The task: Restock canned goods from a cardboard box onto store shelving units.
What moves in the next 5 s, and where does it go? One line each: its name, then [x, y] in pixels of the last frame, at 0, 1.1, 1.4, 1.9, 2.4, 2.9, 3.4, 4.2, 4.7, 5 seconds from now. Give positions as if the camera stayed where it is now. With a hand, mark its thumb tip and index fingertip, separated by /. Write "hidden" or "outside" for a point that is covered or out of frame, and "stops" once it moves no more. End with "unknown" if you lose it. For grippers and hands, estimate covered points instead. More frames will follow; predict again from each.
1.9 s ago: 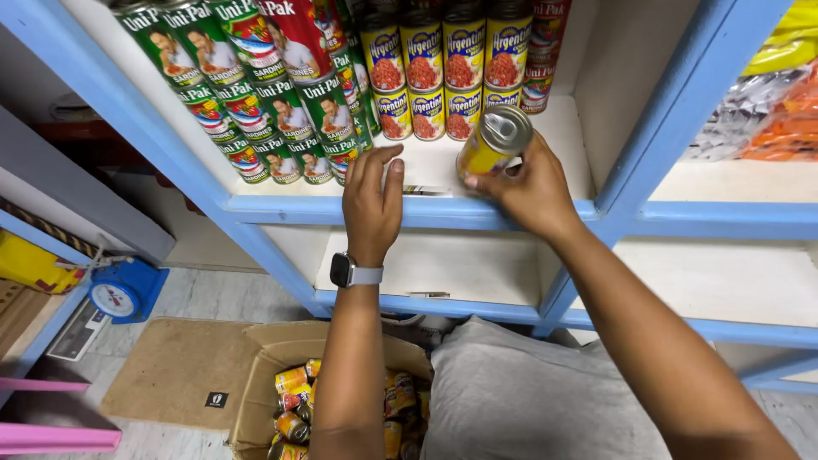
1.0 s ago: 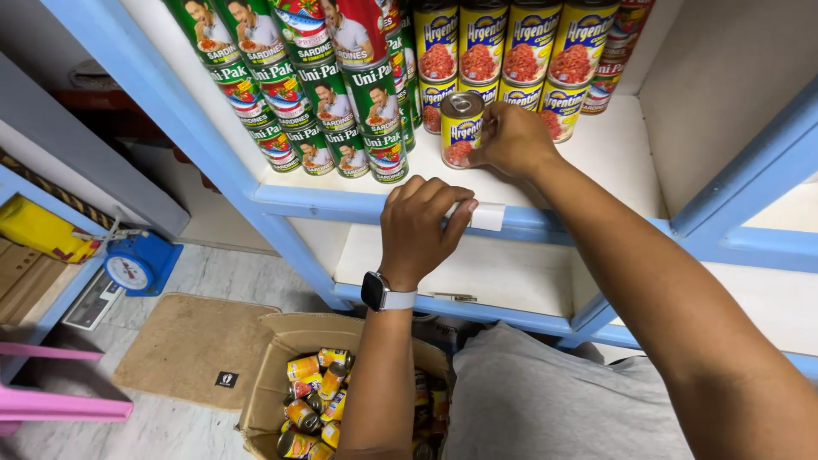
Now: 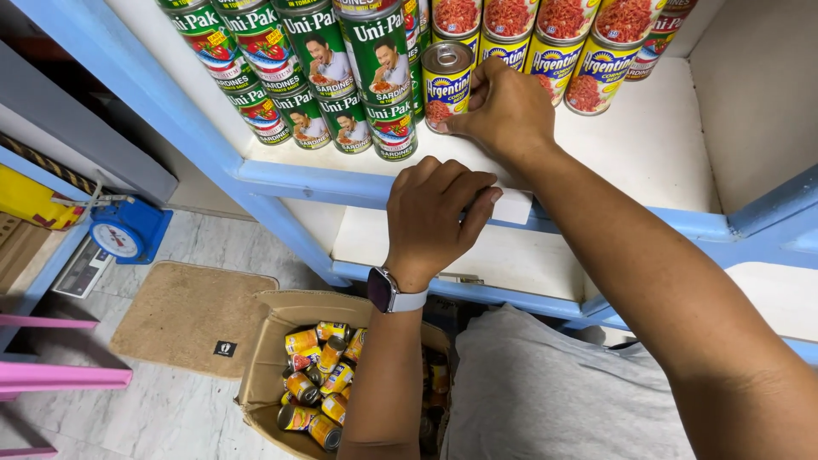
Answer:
short yellow Argentina corned beef can: [447, 87] hidden hidden hidden hidden hidden [422, 90] stops
tall yellow Argentina corned beef can: hidden hidden hidden hidden [395, 367] [488, 392] [509, 66] [424, 7] [423, 13] [421, 15]
right hand: [446, 131]/[477, 94] [510, 316]/[517, 298] [445, 425]/[438, 412] [445, 408]/[442, 399] [446, 402]/[439, 383] [511, 409]/[504, 365] [470, 131]/[498, 76] [415, 56]/[442, 4] [417, 65]/[436, 17] [416, 66]/[440, 20]

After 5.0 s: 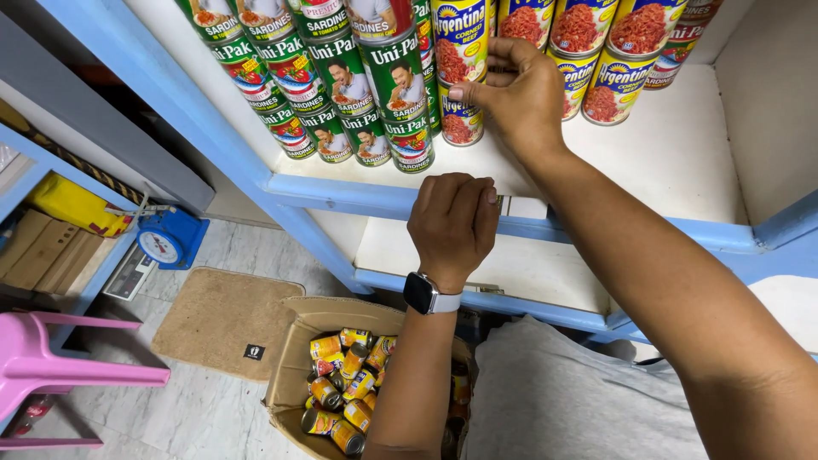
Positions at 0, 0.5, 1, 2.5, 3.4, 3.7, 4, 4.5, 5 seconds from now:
tall yellow Argentina corned beef can: [460, 42] [457, 34] [461, 36] hidden hidden hidden [469, 73] stops
short yellow Argentina corned beef can: hidden hidden hidden hidden [458, 409] [552, 350] [591, 158] [534, 138] [526, 123]
left hand: [488, 186]/[489, 183] [489, 187]/[491, 184] [492, 189]/[494, 186] [447, 428]/[436, 403] [439, 398]/[443, 378] [538, 409]/[508, 316] [522, 217]/[515, 190] [535, 234]/[533, 216] [537, 237]/[533, 219]
right hand: [455, 89]/[478, 45] [459, 92]/[473, 55] [462, 93]/[475, 62] [461, 414]/[457, 405] [460, 436]/[456, 390] [547, 354]/[564, 305] [574, 193]/[607, 131] [532, 170]/[556, 118] [518, 153]/[548, 101]

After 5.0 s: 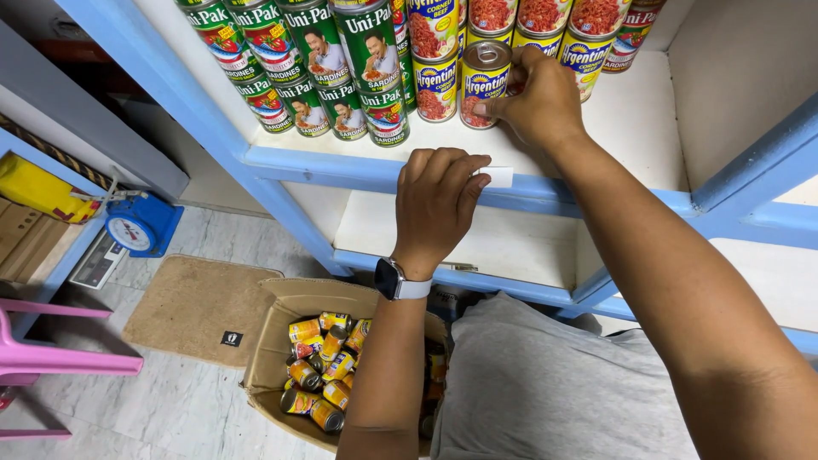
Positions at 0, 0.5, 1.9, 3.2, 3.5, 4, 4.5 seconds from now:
tall yellow Argentina corned beef can: hidden hidden hidden [417, 363] [482, 289] [570, 65] [510, 21]
left hand: [488, 178]/[485, 161] [486, 179]/[482, 164] [404, 372]/[401, 356] [382, 357]/[402, 344] [477, 334]/[445, 309] [517, 158]/[492, 116] [491, 138]/[481, 99]
right hand: [477, 112]/[504, 66] [470, 114]/[500, 71] [464, 381]/[457, 365] [436, 393]/[438, 361] [481, 341]/[488, 294] [539, 120]/[575, 64] [488, 54]/outside

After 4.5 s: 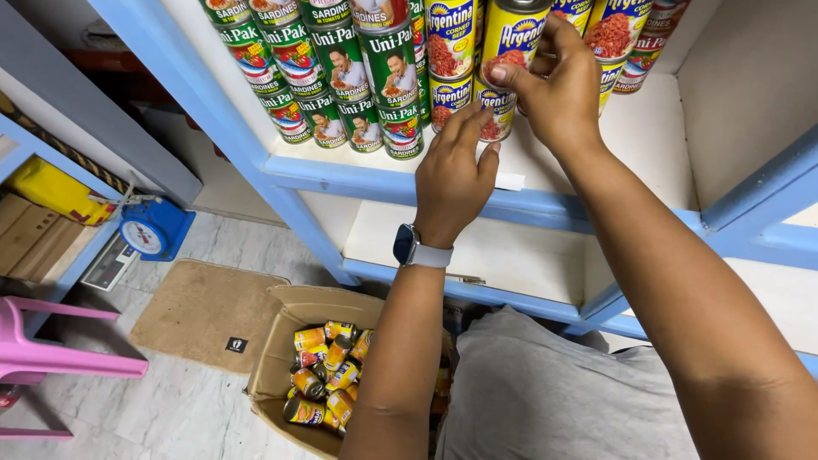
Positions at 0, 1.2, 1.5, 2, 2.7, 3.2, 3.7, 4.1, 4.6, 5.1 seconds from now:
right hand: [493, 70]/[524, 21] [488, 83]/[508, 45] [488, 84]/[514, 42] [505, 83]/[510, 56] [494, 88]/[501, 59] [492, 86]/[501, 61] [486, 79]/[499, 57] [489, 81]/[501, 53] [489, 90]/[502, 56] [494, 108]/[509, 70]

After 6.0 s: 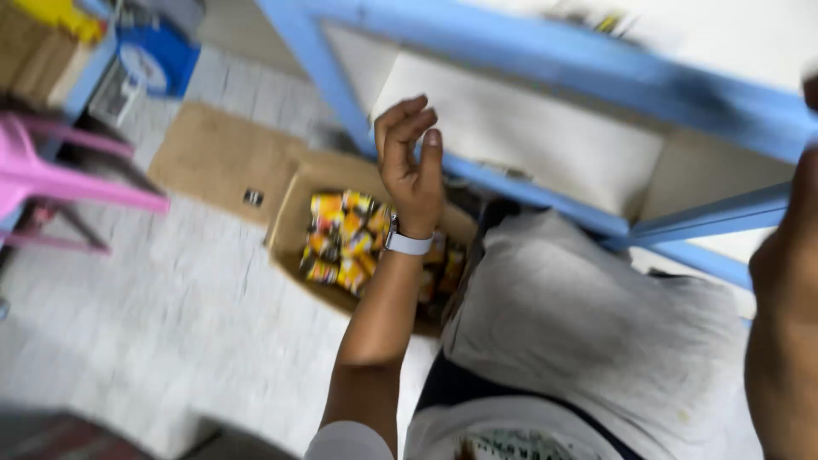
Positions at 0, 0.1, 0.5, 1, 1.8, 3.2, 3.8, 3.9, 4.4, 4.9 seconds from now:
short yellow Argentina corned beef can: hidden hidden hidden hidden hidden hidden [430, 265] [464, 267] outside outside
left hand: [436, 136]/[434, 118] [408, 196]/[408, 187] [429, 288]/[420, 283] [445, 300]/[438, 292] [335, 249]/[326, 238] [365, 221]/[341, 222] [406, 284]/[425, 260] [436, 291]/[449, 246] outside outside
right hand: [785, 172]/[776, 131] [643, 253]/[649, 233] [467, 303]/[464, 293] [467, 287]/[465, 279] [475, 285]/[473, 278] [462, 286]/[457, 274] [459, 296]/[463, 257] [473, 300]/[489, 241] outside outside

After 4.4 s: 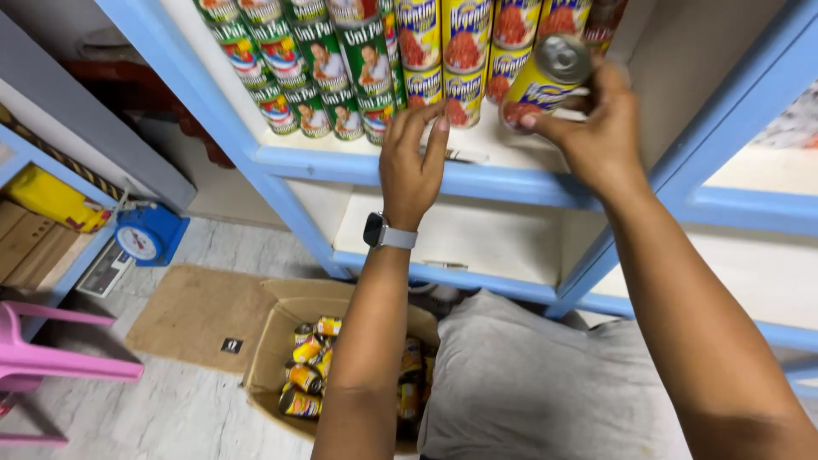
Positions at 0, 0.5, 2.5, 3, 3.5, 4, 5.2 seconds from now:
short yellow Argentina corned beef can: [543, 84] [504, 101] hidden hidden hidden hidden [483, 150]
left hand: [446, 126]/[441, 107] [452, 137]/[453, 133] [407, 357]/[402, 343] [375, 415]/[373, 408] [324, 366]/[304, 371] [327, 373]/[297, 396] [438, 271]/[428, 249]
right hand: [521, 123]/[560, 64] [495, 129]/[522, 89] [589, 341]/[588, 326] outside outside outside/[370, 456] [454, 287]/[463, 225]

